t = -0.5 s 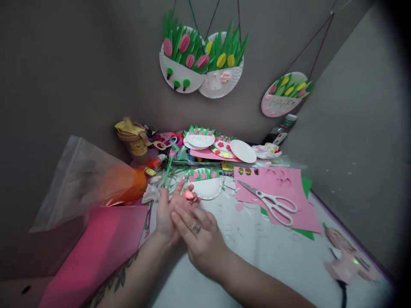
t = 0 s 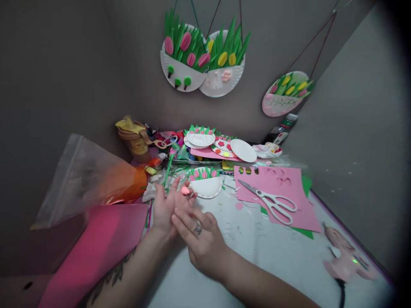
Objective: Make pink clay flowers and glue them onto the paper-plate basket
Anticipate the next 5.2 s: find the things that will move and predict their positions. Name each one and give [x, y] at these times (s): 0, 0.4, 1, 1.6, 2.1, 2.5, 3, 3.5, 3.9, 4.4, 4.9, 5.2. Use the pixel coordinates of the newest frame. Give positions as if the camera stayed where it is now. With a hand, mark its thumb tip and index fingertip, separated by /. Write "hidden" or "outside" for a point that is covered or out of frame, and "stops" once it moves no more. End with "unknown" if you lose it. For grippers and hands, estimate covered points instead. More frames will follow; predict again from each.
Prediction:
right hand: [193, 231]/[175, 214] [194, 229]/[177, 210] [191, 226]/[178, 209] [191, 234]/[176, 214] [193, 235]/[181, 212] [195, 230]/[188, 206] [192, 232]/[181, 207] [198, 226]/[191, 201] [184, 232]/[180, 210] [181, 239]/[180, 206] [176, 244]/[177, 211] [189, 224]/[184, 208]

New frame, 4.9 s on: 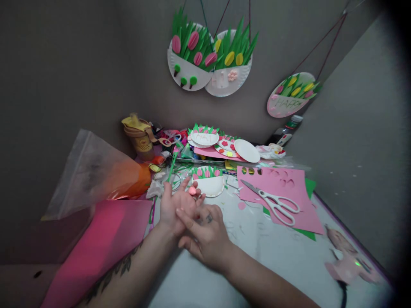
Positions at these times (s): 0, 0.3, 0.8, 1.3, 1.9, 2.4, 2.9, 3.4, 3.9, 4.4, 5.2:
pink clay lump: [192, 191] [191, 189] [182, 186] hidden hidden hidden hidden hidden hidden hidden hidden
small pink clay ball: [182, 210] [187, 207] [216, 199] [209, 213] [205, 215] hidden hidden hidden hidden hidden hidden
left hand: [167, 180]/[188, 177] [165, 180]/[187, 176] [177, 173]/[185, 171] [198, 214]/[205, 210] [203, 221]/[203, 207] [201, 218]/[203, 208] [202, 215]/[203, 209] [197, 200]/[199, 183] [196, 196]/[197, 192] [202, 217]/[201, 210] [195, 217]/[197, 207]
right hand: [181, 240]/[181, 208] [194, 220]/[188, 205] [213, 201]/[211, 195] [207, 216]/[209, 216] [202, 220]/[207, 218] [201, 222]/[207, 218] [203, 216]/[205, 218] [214, 203]/[213, 207] [205, 218]/[203, 207] [204, 215]/[201, 211] [203, 219]/[200, 207]

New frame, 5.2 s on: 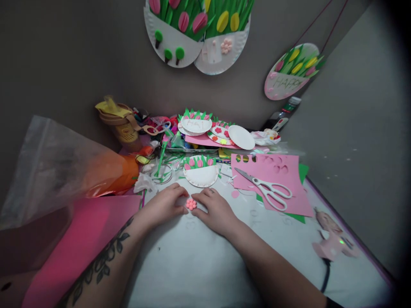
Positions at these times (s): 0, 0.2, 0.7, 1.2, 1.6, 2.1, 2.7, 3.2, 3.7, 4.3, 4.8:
thin purple sculpting tool: hidden hidden hidden hidden hidden [138, 211] [138, 211] [138, 211] [135, 214] [162, 167] [202, 192]
left hand: [186, 210]/[189, 199] [187, 209]/[189, 201] [187, 198]/[187, 180] unknown
right hand: [195, 210]/[191, 199] [193, 209]/[190, 201] [205, 198]/[198, 193] [229, 181]/[232, 198] [208, 205]/[206, 210] [237, 226]/[229, 231] [209, 200]/[206, 203] [141, 203]/[145, 202] [140, 204]/[143, 206] [176, 170]/[174, 176] [212, 191]/[209, 189]

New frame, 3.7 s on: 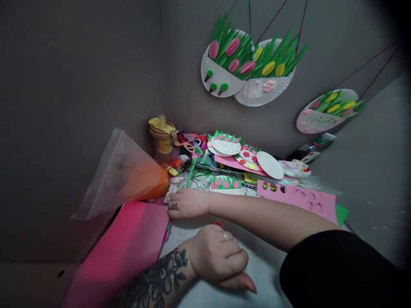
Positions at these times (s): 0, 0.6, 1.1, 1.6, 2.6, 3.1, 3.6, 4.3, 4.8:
thin purple sculpting tool: [169, 224] [208, 184] [246, 217] [251, 218] [242, 218] [242, 217] [248, 215] [243, 218] [240, 220]
left hand: [262, 296]/[241, 260] [219, 212]/[218, 207] [228, 215]/[228, 212] [224, 206]/[225, 204] [222, 232]/[221, 224] [222, 233]/[222, 224] [221, 230]/[222, 223] stops
right hand: [172, 214]/[173, 217] [216, 189]/[213, 194] [256, 218]/[249, 214] [244, 216]/[241, 218] [234, 218]/[233, 222] [234, 218]/[232, 222] [237, 214]/[236, 218] [234, 217]/[232, 220] [231, 220]/[229, 223]

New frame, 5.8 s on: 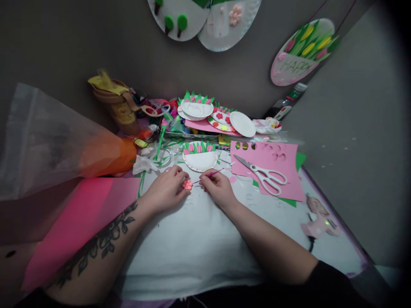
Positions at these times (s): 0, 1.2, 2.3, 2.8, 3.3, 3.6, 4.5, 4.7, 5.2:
right hand: [201, 177]/[201, 180] [198, 179]/[198, 182] [200, 182]/[197, 186] [199, 183]/[196, 188] [202, 181]/[199, 184] [198, 182]/[196, 186] [202, 178]/[199, 180] [198, 180]/[196, 184] [197, 180]/[195, 185]

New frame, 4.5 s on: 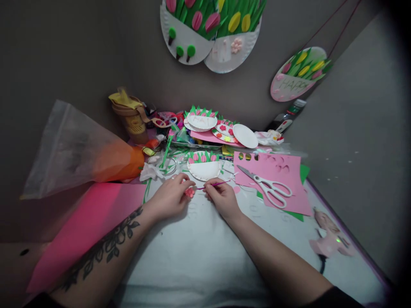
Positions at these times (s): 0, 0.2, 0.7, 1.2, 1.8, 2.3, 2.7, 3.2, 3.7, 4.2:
thin purple sculpting tool: [214, 185] [209, 187] [208, 187] [208, 188] [216, 181] [215, 189] [187, 167] [167, 184] hidden hidden
left hand: [191, 195]/[194, 188] [192, 198]/[191, 188] [192, 196]/[191, 191] [192, 198]/[190, 190] [194, 198]/[193, 189] [189, 185]/[190, 184] [182, 176]/[182, 181] [162, 189]/[160, 195] [186, 192]/[185, 187] [187, 174]/[186, 185]
right hand: [207, 185]/[204, 188] [202, 188]/[200, 191] [202, 188]/[200, 192] [202, 188]/[199, 191] [208, 182]/[206, 184] [209, 189]/[206, 191] [204, 191]/[201, 183] [195, 200]/[188, 192] [207, 190]/[200, 190] [190, 204]/[188, 189]

